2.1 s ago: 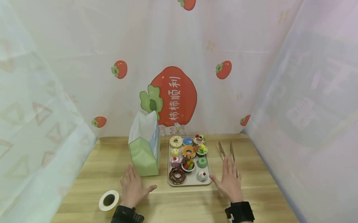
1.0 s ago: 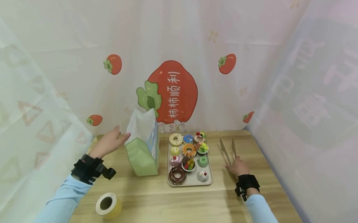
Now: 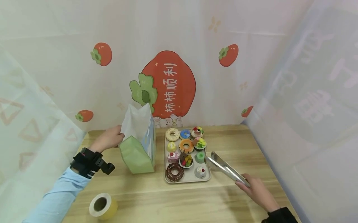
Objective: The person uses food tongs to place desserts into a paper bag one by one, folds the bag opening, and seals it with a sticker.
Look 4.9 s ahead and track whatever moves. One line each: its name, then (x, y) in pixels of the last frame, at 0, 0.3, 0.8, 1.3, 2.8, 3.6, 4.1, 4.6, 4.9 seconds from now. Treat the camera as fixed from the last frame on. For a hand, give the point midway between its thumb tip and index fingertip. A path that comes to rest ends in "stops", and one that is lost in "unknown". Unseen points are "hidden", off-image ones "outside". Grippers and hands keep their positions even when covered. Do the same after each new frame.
green and white paper bag: (138, 141) (138, 141) (138, 140) (138, 140) (130, 145) (133, 146) (132, 146) (131, 143) (131, 141)
metal food tongs: (228, 170) (223, 178) (218, 178) (217, 176) (155, 129) (139, 137) (129, 141) (153, 126) (191, 136)
small white cake with cherry: (201, 172) (201, 172) (201, 172) (202, 171) (139, 127) hidden hidden hidden hidden
left hand: (121, 134) (122, 133) (121, 136) (120, 137) (113, 138) (119, 138) (117, 139) (112, 139) (111, 138)
right hand: (235, 181) (232, 190) (227, 190) (227, 187) (169, 138) (137, 138) (138, 141) (166, 130) (206, 146)

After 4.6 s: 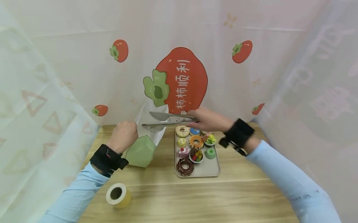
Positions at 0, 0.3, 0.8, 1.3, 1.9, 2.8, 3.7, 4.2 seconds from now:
metal food tongs: (170, 120) (206, 131) (229, 161) (226, 157) (224, 157) (241, 149) (165, 126) (148, 134)
small round green cake: (210, 153) (210, 153) (210, 153) (210, 153) (211, 153) (220, 142) (149, 128) hidden
right hand: (182, 125) (220, 141) (238, 170) (234, 166) (233, 163) (248, 157) (175, 130) (154, 132)

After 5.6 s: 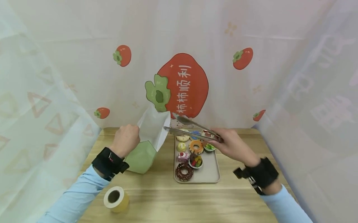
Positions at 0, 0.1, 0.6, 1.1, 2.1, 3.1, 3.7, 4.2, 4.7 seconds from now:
metal food tongs: (193, 129) (203, 137) (219, 169) (215, 167) (225, 158) (164, 133) (150, 139) (163, 132) (202, 140)
chocolate cupcake with mixed fruit: (196, 160) (196, 160) (196, 160) (196, 159) (202, 142) (148, 136) hidden hidden hidden
right hand: (204, 141) (213, 149) (228, 177) (223, 173) (234, 167) (172, 136) (154, 138) (171, 135) (213, 154)

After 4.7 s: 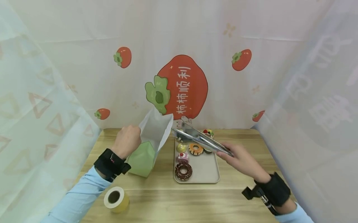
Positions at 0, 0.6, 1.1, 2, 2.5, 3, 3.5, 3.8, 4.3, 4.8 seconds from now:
metal food tongs: (202, 140) (207, 170) (203, 170) (211, 163) (199, 129) (167, 129) (149, 133) (150, 133) (170, 124) (209, 144)
chocolate sprinkle donut: (183, 172) (183, 172) (183, 171) (188, 158) (172, 125) (150, 141) (149, 143) (154, 142) stops
right hand: (213, 153) (216, 179) (211, 179) (223, 176) (213, 144) (177, 136) (156, 133) (158, 131) (176, 129) (218, 153)

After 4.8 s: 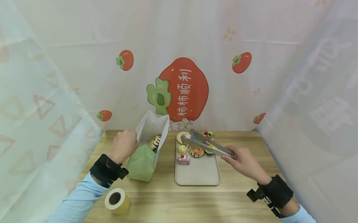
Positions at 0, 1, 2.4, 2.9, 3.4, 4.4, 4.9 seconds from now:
metal food tongs: (209, 145) (200, 163) (191, 128) (162, 124) (163, 124) (223, 152) (232, 158)
pink roll cake: (183, 159) (183, 158) (164, 119) hidden hidden hidden hidden
right hand: (218, 155) (207, 171) (203, 138) (173, 129) (174, 128) (232, 160) (242, 167)

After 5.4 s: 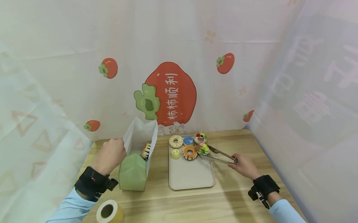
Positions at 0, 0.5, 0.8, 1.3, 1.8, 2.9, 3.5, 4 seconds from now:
metal food tongs: (219, 157) (219, 156) (221, 156) (223, 149) (187, 130) (144, 146) (142, 142) (179, 130)
cupcake with yellow and green fruit: (203, 149) (204, 150) (206, 149) (204, 138) (163, 122) (138, 148) stops
right hand: (228, 163) (226, 162) (228, 163) (232, 157) (200, 138) (149, 141) (150, 139) (189, 139)

